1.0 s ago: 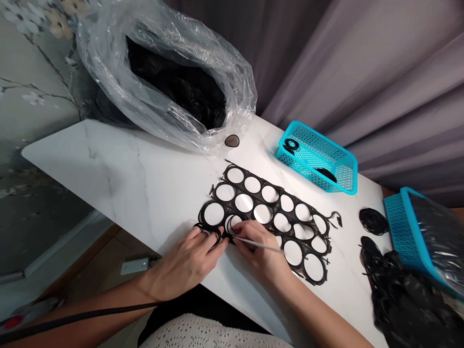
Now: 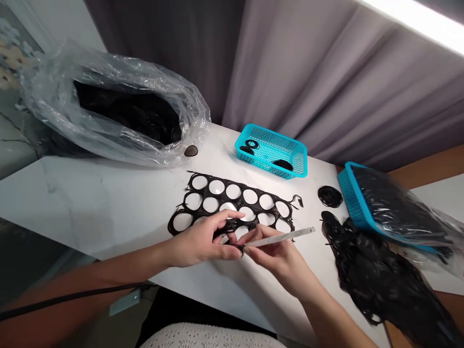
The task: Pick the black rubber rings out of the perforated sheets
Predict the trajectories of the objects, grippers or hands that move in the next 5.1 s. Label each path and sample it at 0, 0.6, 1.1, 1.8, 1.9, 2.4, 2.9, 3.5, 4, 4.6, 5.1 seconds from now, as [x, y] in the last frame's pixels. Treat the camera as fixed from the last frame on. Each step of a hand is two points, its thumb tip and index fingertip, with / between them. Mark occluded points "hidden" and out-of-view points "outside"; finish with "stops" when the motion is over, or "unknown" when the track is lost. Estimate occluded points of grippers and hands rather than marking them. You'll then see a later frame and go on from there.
black perforated rubber sheet: [232, 209] [232, 209] [232, 209] [232, 209] [232, 209] [230, 209] [243, 217] [253, 222] [250, 218] stops
metal tweezers: [280, 237] [293, 233] [293, 219] [344, 161] [338, 172] [293, 191] [296, 189] [363, 219] [328, 224] [319, 240] [335, 253]
bunch of black rubber rings: [229, 229] [275, 248] [278, 241] [348, 170] [336, 175] hidden hidden hidden hidden hidden hidden
left hand: [242, 252]/[245, 218] [286, 253]/[290, 230] [291, 252]/[296, 237] [268, 209]/[273, 207] [267, 217]/[273, 216] [273, 250]/[280, 255] [300, 274]/[304, 276] [283, 238]/[295, 228] [279, 240]/[295, 228] [280, 241]/[294, 227] [281, 267]/[297, 253]
right hand: [246, 248]/[248, 254] [279, 232]/[283, 237] [292, 227]/[279, 225] [335, 177]/[334, 175] [331, 180]/[331, 176] [291, 197]/[294, 195] [301, 200]/[300, 202] [353, 209]/[323, 212] [305, 222]/[304, 226] [318, 222]/[310, 222] [310, 247]/[307, 252]

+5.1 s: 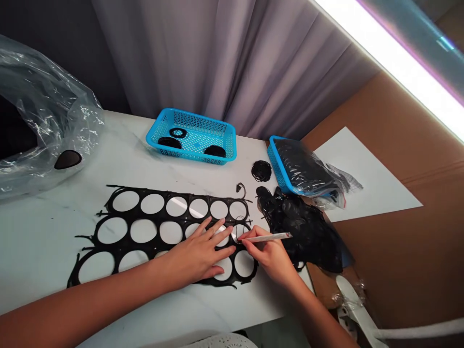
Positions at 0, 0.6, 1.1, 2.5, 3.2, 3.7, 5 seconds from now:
black perforated rubber sheet: [171, 236] [171, 236] [172, 237] [173, 240] [171, 241] [171, 241] [159, 251]
metal tweezers: [265, 238] [261, 254] [310, 236] [283, 278] [249, 284] [247, 292] [266, 266]
left hand: [223, 271]/[236, 250] [222, 270]/[236, 248] [222, 275]/[237, 256] [221, 300]/[242, 284] [192, 312]/[214, 288] [192, 312]/[213, 290] [225, 260]/[222, 227]
right hand: [244, 240]/[243, 246] [242, 248]/[240, 252] [285, 224]/[286, 232] [275, 256]/[268, 257] [222, 282]/[220, 284] [217, 286]/[217, 288] [227, 261]/[227, 263]

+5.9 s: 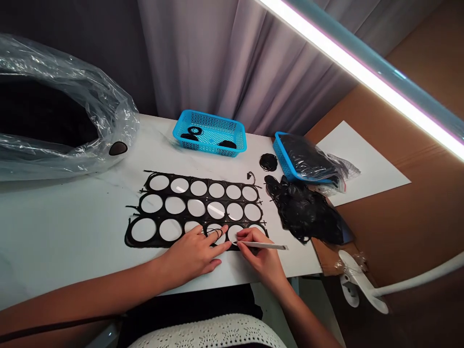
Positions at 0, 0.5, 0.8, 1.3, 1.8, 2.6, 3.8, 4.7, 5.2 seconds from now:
metal tweezers: [261, 245] [248, 267] [281, 206] [255, 215] [264, 193] [251, 194] [234, 193] [233, 203] [253, 175]
bunch of black rubber rings: [215, 233] [212, 230] [213, 229] [214, 219] [209, 218] [215, 202] [199, 205] stops
left hand: [216, 257]/[231, 243] [212, 261]/[228, 244] [216, 264]/[230, 241] [221, 242]/[227, 223] [218, 247]/[226, 224] [223, 221]/[228, 203] [210, 224]/[214, 204] [211, 224]/[214, 204] [205, 229]/[211, 211]
right hand: [240, 243]/[244, 251] [243, 242]/[237, 248] [261, 202]/[260, 206] [237, 216]/[236, 219] [260, 188]/[256, 192] [235, 197]/[235, 200] [217, 197]/[223, 201] [218, 202]/[217, 206] [239, 177]/[241, 181]

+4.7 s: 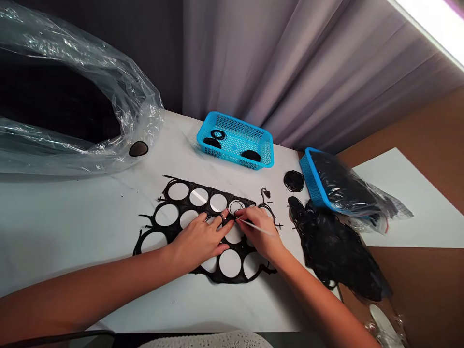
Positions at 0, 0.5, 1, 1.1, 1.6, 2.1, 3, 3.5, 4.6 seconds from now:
black perforated rubber sheet: [208, 229] [210, 229] [209, 228] [209, 228] [210, 228] [211, 229] [213, 229] [215, 253] [213, 238]
metal tweezers: [255, 226] [284, 199] [260, 244] [258, 245] [252, 265] [274, 266] [289, 260] [293, 260] [243, 284]
bunch of black rubber rings: [215, 220] [215, 224] [211, 238] [211, 238] [210, 239] [207, 263] [207, 265] [200, 217] [180, 265]
left hand: [226, 244]/[232, 221] [221, 250]/[230, 230] [215, 264]/[227, 244] [215, 265]/[226, 244] [215, 264]/[226, 245] [209, 295]/[224, 275] [209, 295]/[222, 276] [231, 227]/[235, 217] [183, 287]/[198, 280]
right hand: [237, 221]/[236, 225] [266, 198]/[268, 203] [235, 241]/[239, 249] [235, 243]/[238, 249] [246, 236]/[240, 240] [245, 259]/[247, 267] [280, 241]/[275, 244] [253, 281]/[269, 280] [212, 281]/[220, 288]

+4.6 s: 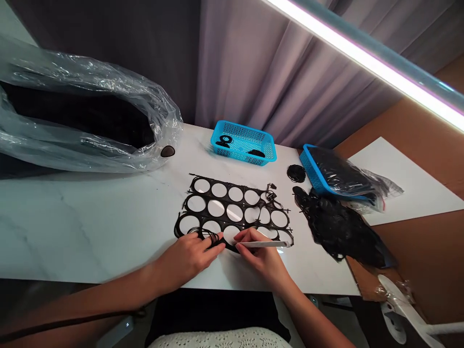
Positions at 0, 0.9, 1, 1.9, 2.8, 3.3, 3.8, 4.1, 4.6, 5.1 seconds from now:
metal tweezers: [261, 244] [253, 250] [250, 255] [255, 214] [273, 178] [260, 175] [254, 197] [246, 211] [259, 172] [235, 190]
bunch of black rubber rings: [208, 237] [209, 237] [209, 238] [214, 219] [216, 204] [218, 181] [217, 201] [218, 203] [206, 197] [201, 202]
left hand: [212, 252]/[224, 248] [215, 254]/[225, 247] [215, 255]/[224, 248] [219, 239]/[227, 223] [225, 221]/[232, 211] [231, 183]/[233, 177] [221, 215]/[230, 203] [222, 215]/[229, 203] [213, 213]/[221, 199] [209, 216]/[214, 201]
right hand: [236, 242]/[243, 250] [233, 247]/[236, 254] [232, 250]/[232, 257] [236, 218]/[241, 223] [254, 183]/[260, 188] [242, 181]/[249, 186] [237, 197]/[242, 202] [236, 200]/[233, 204] [243, 176]/[246, 181] [219, 195]/[222, 198]

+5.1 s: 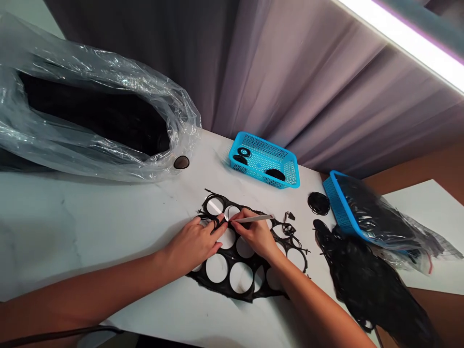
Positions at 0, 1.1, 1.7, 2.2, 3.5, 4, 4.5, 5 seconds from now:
black perforated rubber sheet: [242, 247] [233, 252] [235, 250] [238, 251] [238, 249] [245, 248] [247, 247] [241, 248]
metal tweezers: [252, 218] [249, 192] [234, 212] [224, 232] [269, 184] [226, 228] [225, 241] [276, 198]
bunch of black rubber rings: [211, 223] [181, 188] [185, 211] [195, 218] [193, 218] [184, 243] [183, 245] [177, 244]
left hand: [217, 241]/[226, 224] [207, 216]/[210, 187] [193, 207]/[202, 207] [197, 227]/[205, 221] [194, 227]/[205, 217] [194, 257]/[199, 244] [192, 262]/[199, 244] [187, 257]/[198, 245]
right hand: [233, 221]/[236, 225] [222, 200]/[230, 204] [214, 216]/[219, 220] [212, 219]/[209, 223] [260, 180]/[256, 183] [206, 238]/[211, 242] [205, 243]/[205, 248] [255, 193]/[261, 200]

